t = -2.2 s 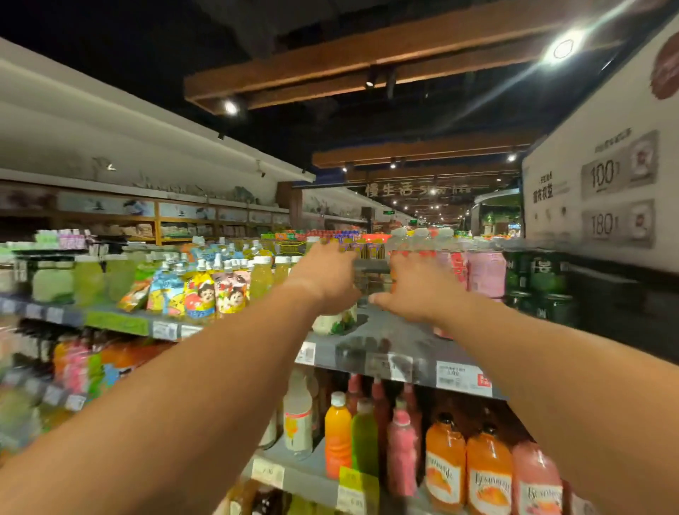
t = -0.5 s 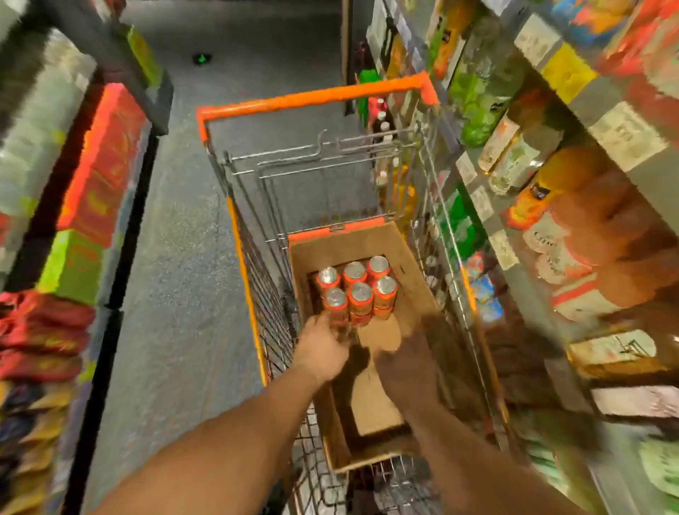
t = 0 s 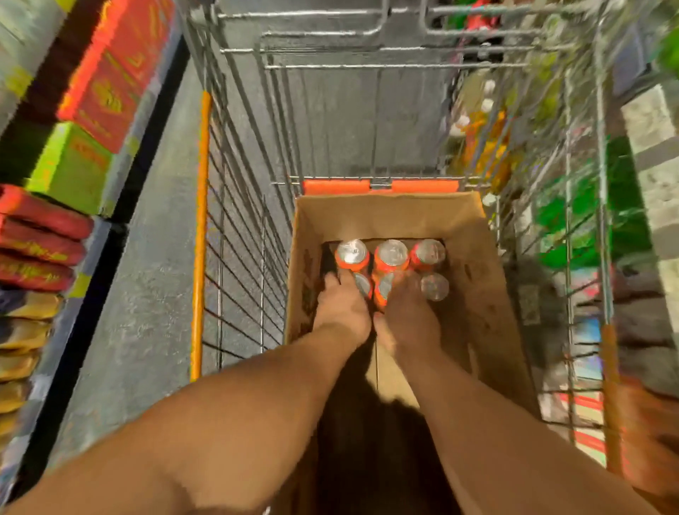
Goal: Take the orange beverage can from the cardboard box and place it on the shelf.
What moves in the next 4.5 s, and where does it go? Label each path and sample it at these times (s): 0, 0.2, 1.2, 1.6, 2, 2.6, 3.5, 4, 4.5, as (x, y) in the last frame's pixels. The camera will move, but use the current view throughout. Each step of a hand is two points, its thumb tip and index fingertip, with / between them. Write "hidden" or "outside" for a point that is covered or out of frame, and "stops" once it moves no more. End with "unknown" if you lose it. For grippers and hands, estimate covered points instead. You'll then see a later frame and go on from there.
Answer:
left hand: (361, 306)/(344, 272) (348, 289)/(347, 273) unknown

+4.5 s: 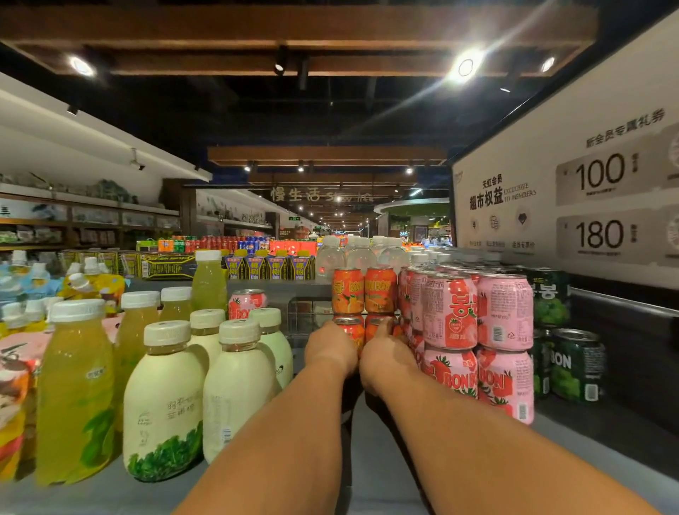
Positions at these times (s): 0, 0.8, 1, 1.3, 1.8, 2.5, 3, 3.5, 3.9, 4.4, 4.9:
orange beverage can: (352, 332) (347, 346) stops
orange beverage can: (380, 329) (384, 350) stops
left hand: (347, 341)/(341, 338) (404, 376)/(391, 372) outside/(362, 493) unknown
right hand: (366, 356)/(388, 325) (404, 454)/(397, 400) outside unknown

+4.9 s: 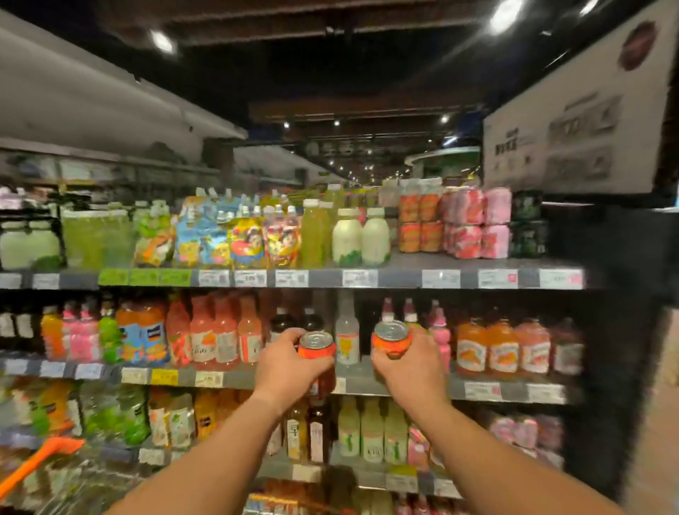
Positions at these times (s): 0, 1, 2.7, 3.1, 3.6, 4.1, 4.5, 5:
orange beverage can: (316, 356) (414, 202) (406, 214) (413, 213) stops
orange beverage can: (392, 342) (433, 211) (430, 215) (431, 208) stops
left hand: (335, 359)/(313, 335) (419, 203)/(409, 197) (411, 206)/(406, 204) (427, 207)/(422, 203) (429, 290)/(404, 265) outside outside outside
right hand: (375, 350)/(393, 336) (436, 216)/(445, 201) (432, 211)/(433, 203) (431, 205)/(434, 195) (444, 293)/(452, 272) outside outside outside

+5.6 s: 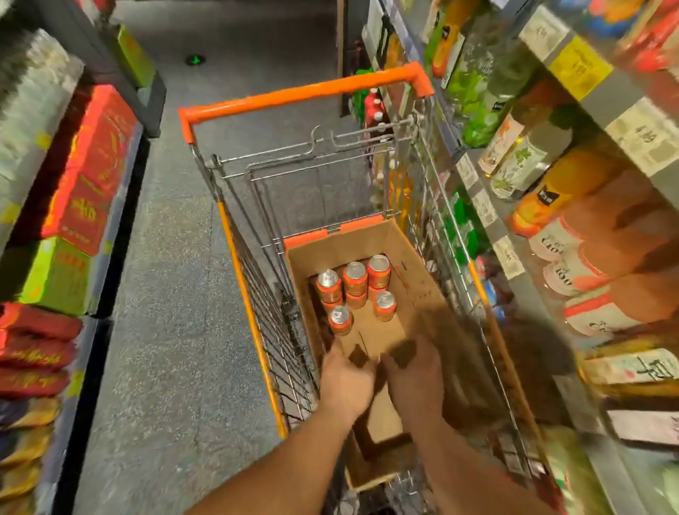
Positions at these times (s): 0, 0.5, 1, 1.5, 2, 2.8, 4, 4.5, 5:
orange beverage can: (341, 321) (340, 312) (340, 314) (344, 289) (457, 268) hidden hidden hidden hidden
orange beverage can: (385, 306) (383, 303) (380, 306) (374, 302) (656, 415) hidden hidden hidden hidden
left hand: (374, 358)/(355, 341) (351, 318)/(329, 316) (348, 317)/(334, 312) (347, 295)/(339, 287) (466, 300)/(445, 247) unknown
right hand: (381, 359)/(408, 339) (371, 311)/(389, 306) (370, 311)/(391, 302) (360, 306)/(387, 294) (561, 381)/outside unknown

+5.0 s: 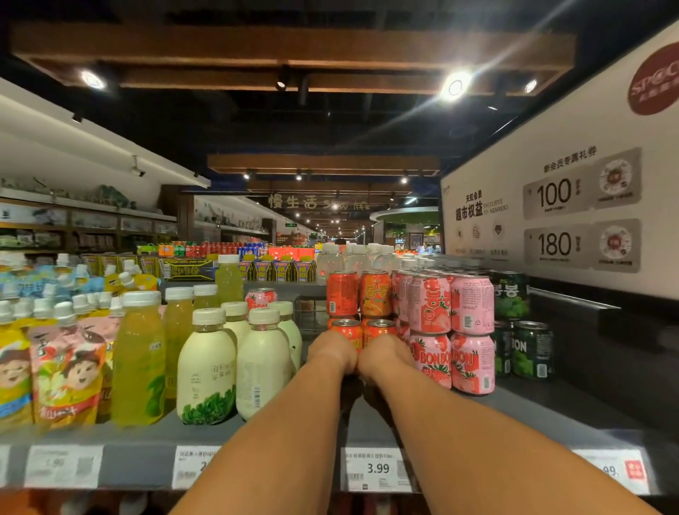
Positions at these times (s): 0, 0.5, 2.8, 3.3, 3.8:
orange beverage can: (379, 332) (382, 347) stops
left hand: (346, 355)/(345, 355) (347, 410)/(318, 389) unknown
right hand: (371, 360)/(376, 357) (367, 399)/(376, 375) unknown

